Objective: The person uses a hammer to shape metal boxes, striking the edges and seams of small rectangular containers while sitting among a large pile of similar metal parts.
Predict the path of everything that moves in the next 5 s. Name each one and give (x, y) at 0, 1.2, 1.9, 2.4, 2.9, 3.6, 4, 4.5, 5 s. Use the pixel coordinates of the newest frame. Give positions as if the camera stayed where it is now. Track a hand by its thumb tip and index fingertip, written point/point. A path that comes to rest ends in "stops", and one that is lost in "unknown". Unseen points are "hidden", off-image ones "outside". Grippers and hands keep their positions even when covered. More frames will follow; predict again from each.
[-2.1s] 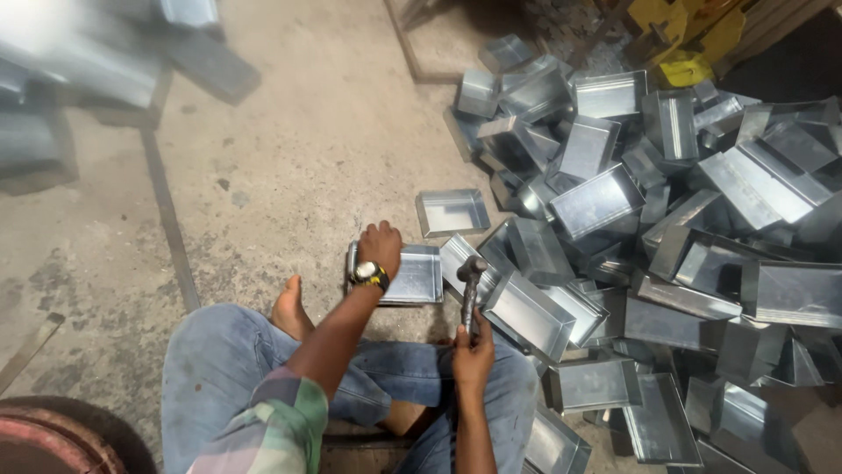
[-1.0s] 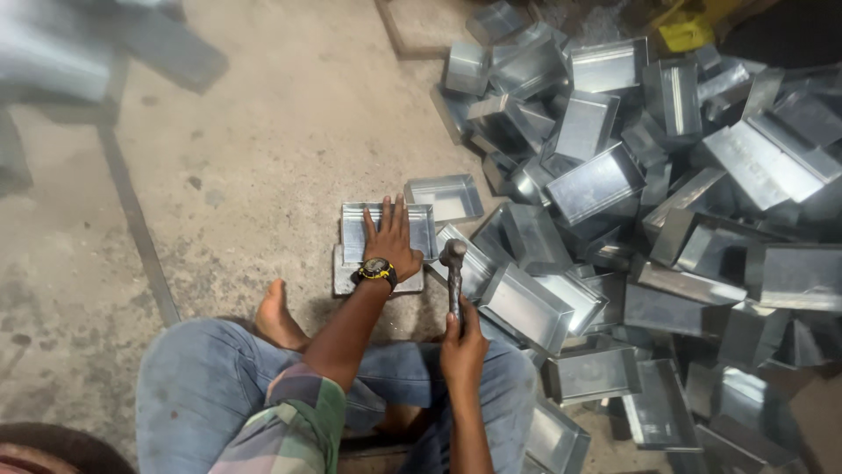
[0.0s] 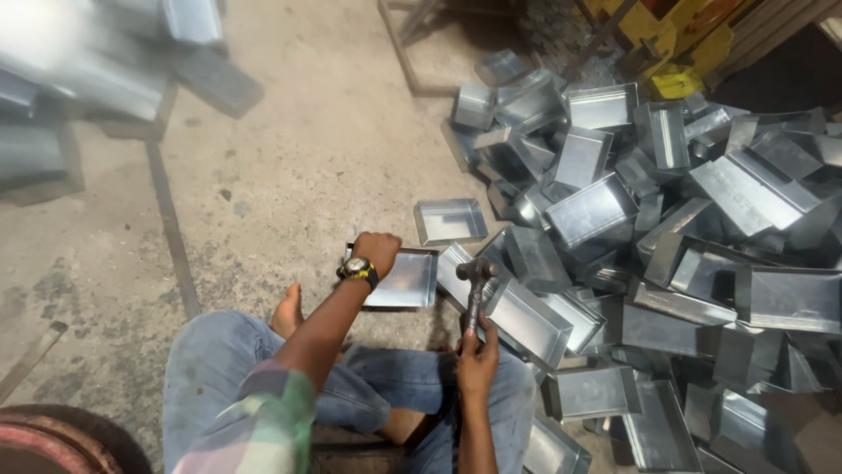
ball-peen hammer: (475, 296) (460, 293) (463, 296) (420, 295) (418, 295) (497, 280) (451, 289) (433, 283) (451, 281)
rectangular sheet-metal box: (392, 276) (387, 269) (409, 278) (412, 271) (410, 274) (390, 273) (390, 264) (387, 263) (399, 258)
left hand: (390, 249)/(394, 248) (393, 267)/(395, 254) (373, 284)/(362, 267) (367, 283)/(363, 272) (366, 288)/(361, 273) (384, 257)/(383, 250) (379, 253)/(381, 246) (379, 256)/(384, 239) (363, 273)/(357, 253)
right hand: (468, 327)/(477, 312) (455, 326)/(461, 305) (444, 343)/(467, 315) (412, 339)/(427, 314) (409, 341)/(426, 312) (478, 336)/(504, 302) (448, 332)/(463, 300) (428, 326)/(443, 298) (434, 328)/(456, 299)

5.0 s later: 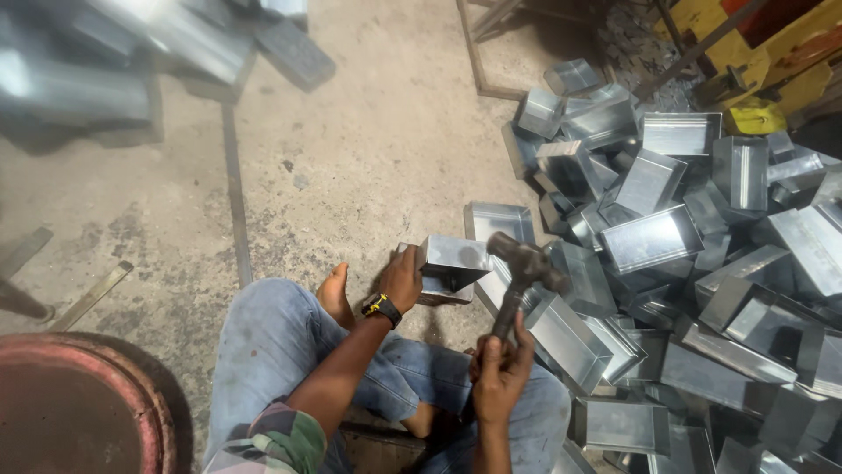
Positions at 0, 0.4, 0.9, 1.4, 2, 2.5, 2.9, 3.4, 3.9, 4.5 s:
ball-peen hammer: (513, 296) (582, 314) (500, 295) (495, 292) (507, 302) (492, 302) (508, 307) (516, 308) stops
rectangular sheet-metal box: (454, 262) (429, 270) (429, 274) (431, 272) (453, 275) (448, 276) (432, 266) (424, 262) (424, 268) (424, 269)
left hand: (416, 270)/(414, 249) (422, 267)/(427, 257) (430, 265)/(431, 260) (431, 262)/(435, 257) (414, 287)/(411, 265) (413, 286)/(412, 266) (422, 272)/(431, 253) (475, 291)/(460, 260) (464, 298)/(455, 242) (384, 267)/(375, 273)
right hand: (489, 339)/(514, 314) (547, 360)/(581, 335) (502, 323)/(520, 301) (488, 325)/(505, 303) (487, 354)/(509, 324) (478, 342)/(499, 318) (491, 347)/(511, 324) (500, 349)/(520, 326) stops

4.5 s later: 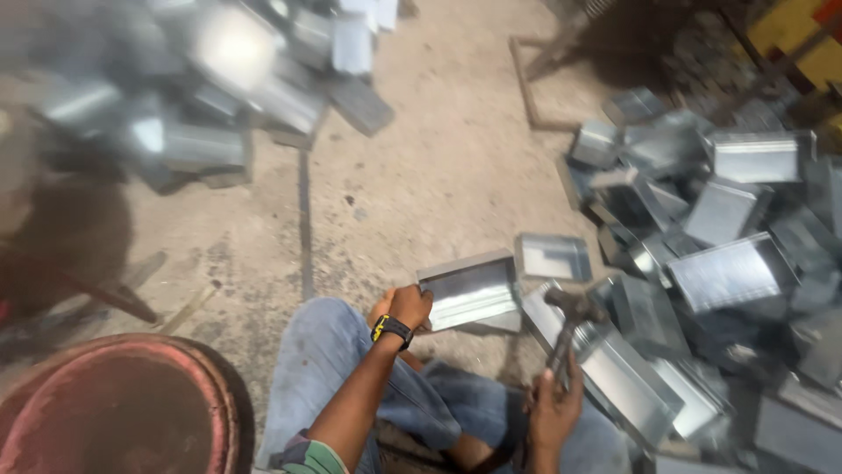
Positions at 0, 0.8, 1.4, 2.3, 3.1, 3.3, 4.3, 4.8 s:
ball-peen hammer: (564, 336) (592, 344) (576, 342) (569, 333) (586, 316) (548, 316) (598, 337) (569, 328)
rectangular sheet-metal box: (553, 257) (553, 257) (548, 249) (489, 285) (475, 300) (478, 313) (489, 278) (489, 275)
left hand: (430, 290)/(422, 297) (487, 261)/(483, 250) (517, 267)/(519, 263) (497, 279)/(478, 244) (475, 302)/(468, 264) (477, 317)/(472, 279) (503, 296)/(493, 247) (504, 295)/(494, 246)
right hand: (544, 374)/(569, 354) (564, 373)/(588, 362) (554, 374)/(571, 360) (557, 369)/(574, 348) (566, 361)/(589, 340) (540, 351)/(556, 329) (568, 384)/(596, 365) (554, 369)/(572, 350)

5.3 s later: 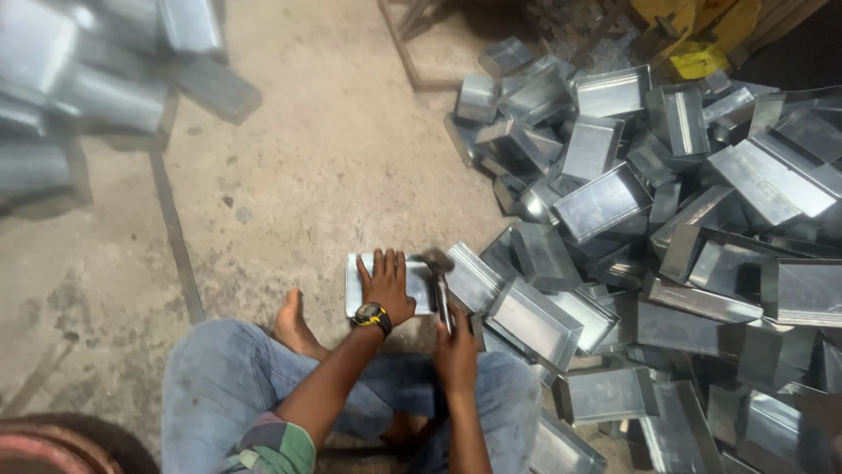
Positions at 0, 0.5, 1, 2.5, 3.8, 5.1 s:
ball-peen hammer: (441, 290) (482, 288) (467, 289) (564, 293) (524, 285) (465, 296)
rectangular sheet-metal box: (391, 284) (391, 270) (391, 271) (395, 260) (371, 269) (377, 271)
left hand: (408, 301)/(396, 254) (393, 269)/(398, 257) (407, 272)/(398, 256) (376, 248)/(378, 242) (366, 264)/(371, 256) (378, 271)/(376, 256)
right hand: (439, 323)/(449, 305) (476, 328)/(487, 307) (464, 327)/(471, 305) (515, 327)/(545, 307) (503, 331)/(529, 301) (449, 335)/(469, 305)

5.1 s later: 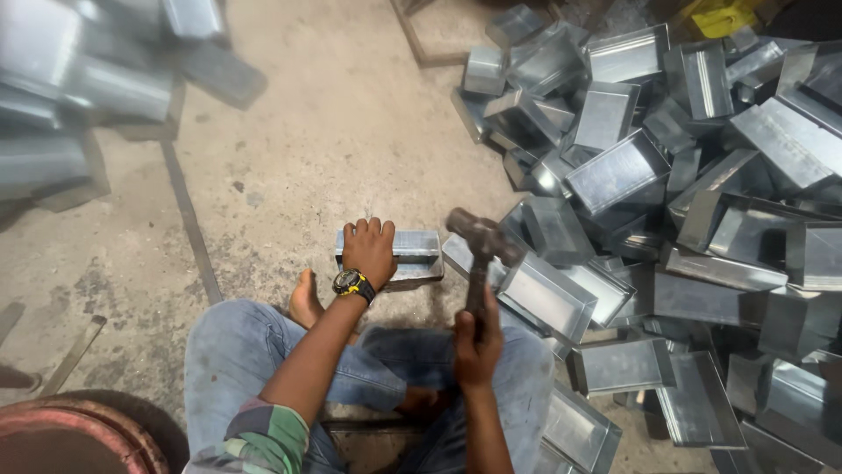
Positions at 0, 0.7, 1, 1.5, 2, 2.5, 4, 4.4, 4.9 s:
ball-peen hammer: (478, 273) (465, 259) (533, 283) (436, 281) (490, 249) (405, 270) (415, 285) (461, 283) (502, 286)
rectangular sheet-metal box: (388, 250) (382, 240) (390, 244) (415, 257) (419, 254) (420, 254) (419, 249) (275, 116) hidden
left hand: (389, 251)/(387, 236) (383, 244)/(376, 225) (349, 256)/(324, 237) (376, 276)/(359, 248) (377, 277)/(361, 249) (371, 271)/(362, 246) (375, 276)/(360, 256) (285, 184)/(279, 180) (332, 210)/(326, 199)
right hand: (462, 313)/(482, 282) (462, 301)/(473, 273) (508, 329)/(532, 300) (424, 319)/(443, 292) (459, 312)/(498, 273) (425, 321)/(426, 287) (414, 326)/(426, 302) (451, 326)/(469, 302) (484, 328)/(499, 314)

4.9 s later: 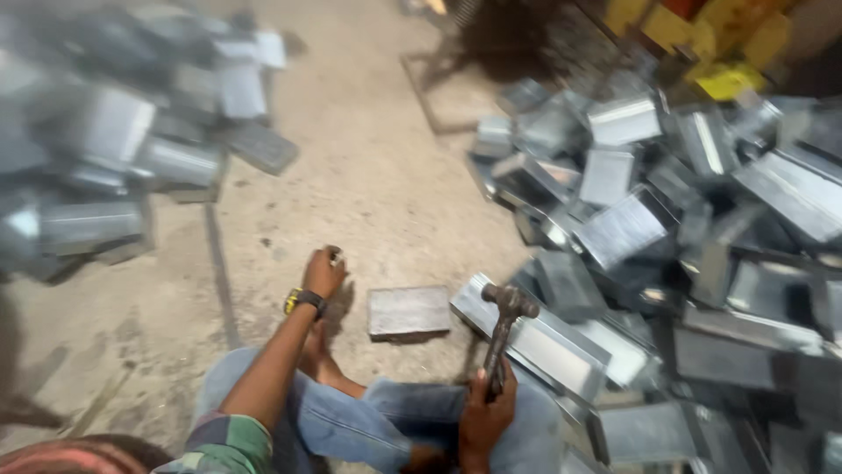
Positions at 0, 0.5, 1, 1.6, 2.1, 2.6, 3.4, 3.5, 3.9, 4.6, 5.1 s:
ball-peen hammer: (501, 332) (539, 348) (524, 347) (476, 322) (508, 314) (491, 306) (496, 311) (497, 314) (500, 312) (469, 285) (507, 319)
rectangular sheet-metal box: (484, 305) (482, 306) (466, 285) (410, 299) (415, 278) (412, 289) (431, 300) (432, 300) (411, 282) (410, 297) (413, 302)
left hand: (344, 261)/(340, 250) (462, 318)/(460, 319) (447, 289)/(438, 291) (416, 300)/(398, 268) (422, 279)/(406, 248) (416, 299)/(403, 255) (407, 286)/(409, 272) (418, 306)/(418, 285) (424, 299)/(414, 253) (425, 320)/(417, 268) (409, 285)/(418, 276)
right hand: (484, 374)/(500, 360) (510, 375)/(524, 366) (495, 374)/(516, 368) (469, 359)/(484, 343) (485, 364)/(505, 342) (482, 356)/(495, 335) (491, 346)/(501, 330) (490, 345)/(500, 329) (486, 361)/(500, 341) (467, 333)/(473, 313) (499, 353)/(507, 336)

